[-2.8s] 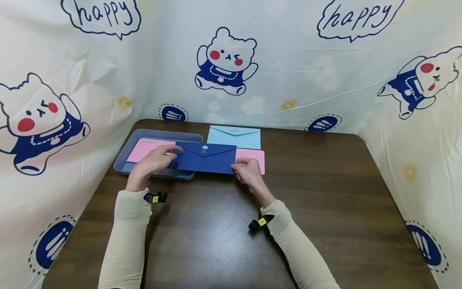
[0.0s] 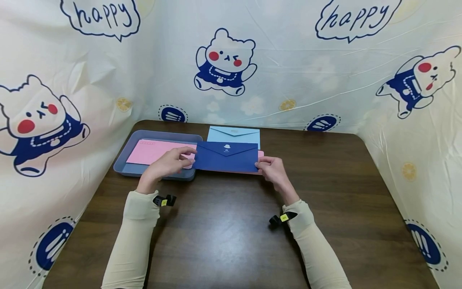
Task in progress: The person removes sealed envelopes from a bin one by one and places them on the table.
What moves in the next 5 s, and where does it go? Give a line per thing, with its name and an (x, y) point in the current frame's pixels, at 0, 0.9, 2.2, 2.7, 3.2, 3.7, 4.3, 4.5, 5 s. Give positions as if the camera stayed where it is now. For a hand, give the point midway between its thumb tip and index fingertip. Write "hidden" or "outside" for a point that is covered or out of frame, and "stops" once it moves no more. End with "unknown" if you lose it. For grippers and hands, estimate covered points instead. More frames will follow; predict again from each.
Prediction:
dark blue envelope: (227, 157) (236, 156) (258, 156) (270, 156) (281, 157) (290, 157) (296, 158) stops
left hand: (188, 158) (186, 174) stops
right hand: (249, 163) (258, 163) (280, 163) (292, 161) (303, 161) (312, 163) (318, 164) stops

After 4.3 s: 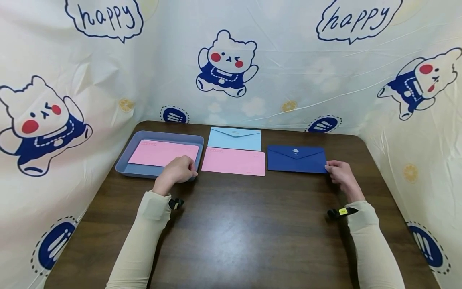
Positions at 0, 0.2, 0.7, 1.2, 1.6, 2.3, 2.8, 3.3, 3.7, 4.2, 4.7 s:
right hand: (319, 165) (319, 166) (319, 166) (317, 166) (317, 168) (317, 168) (317, 166) (317, 166) (310, 169) (290, 176) (290, 177)

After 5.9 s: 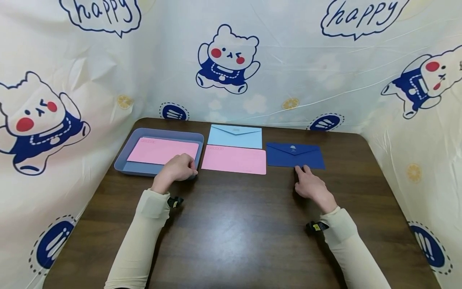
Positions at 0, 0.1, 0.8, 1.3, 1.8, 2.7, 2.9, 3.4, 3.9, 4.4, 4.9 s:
dark blue envelope: (295, 156) (294, 155) (293, 151) (293, 149) (292, 146) (292, 143) (291, 142) stops
right hand: (291, 174) (290, 174) (289, 169) (288, 166) (288, 163) (287, 159) stops

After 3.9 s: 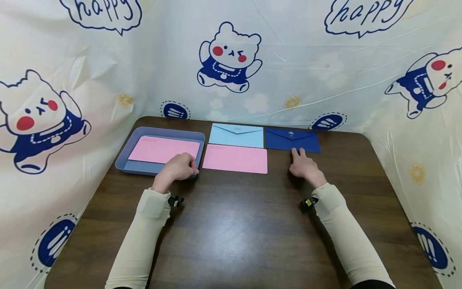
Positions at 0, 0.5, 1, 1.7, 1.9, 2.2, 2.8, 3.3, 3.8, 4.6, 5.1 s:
right hand: (287, 156) (287, 156) (287, 156) (287, 156) (287, 155) (288, 155) (278, 156) (267, 157) (263, 157) (248, 154) (219, 146)

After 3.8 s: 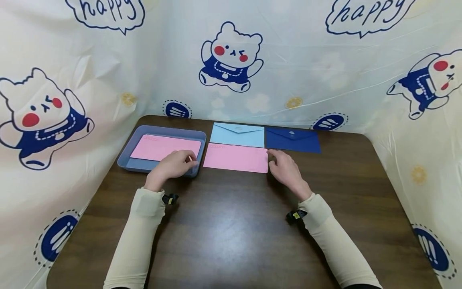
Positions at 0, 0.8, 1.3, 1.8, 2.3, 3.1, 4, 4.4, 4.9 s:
left hand: (190, 164) (170, 158) (151, 138) (140, 133) (135, 133) (139, 138) (139, 141) stops
right hand: (264, 156) (248, 153) (220, 145) (196, 137) (184, 138) (178, 149) stops

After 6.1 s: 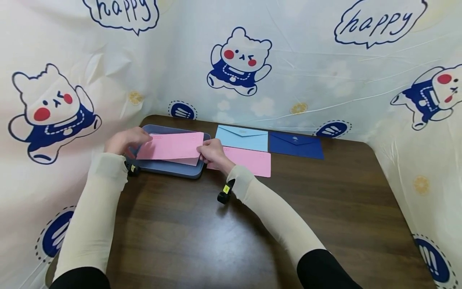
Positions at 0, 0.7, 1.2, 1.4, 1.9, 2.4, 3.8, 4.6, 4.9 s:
pink envelope: (172, 146) (178, 146) (183, 147) (185, 147) (192, 150) (199, 152) (209, 154) (218, 156) (221, 156)
left hand: (142, 138) (147, 143) (152, 144) (157, 145) (174, 149) (183, 156) (194, 175) stops
right hand: (190, 150) (196, 152) (201, 153) (203, 153) (209, 154) (217, 156) (228, 160) (238, 163) (241, 164)

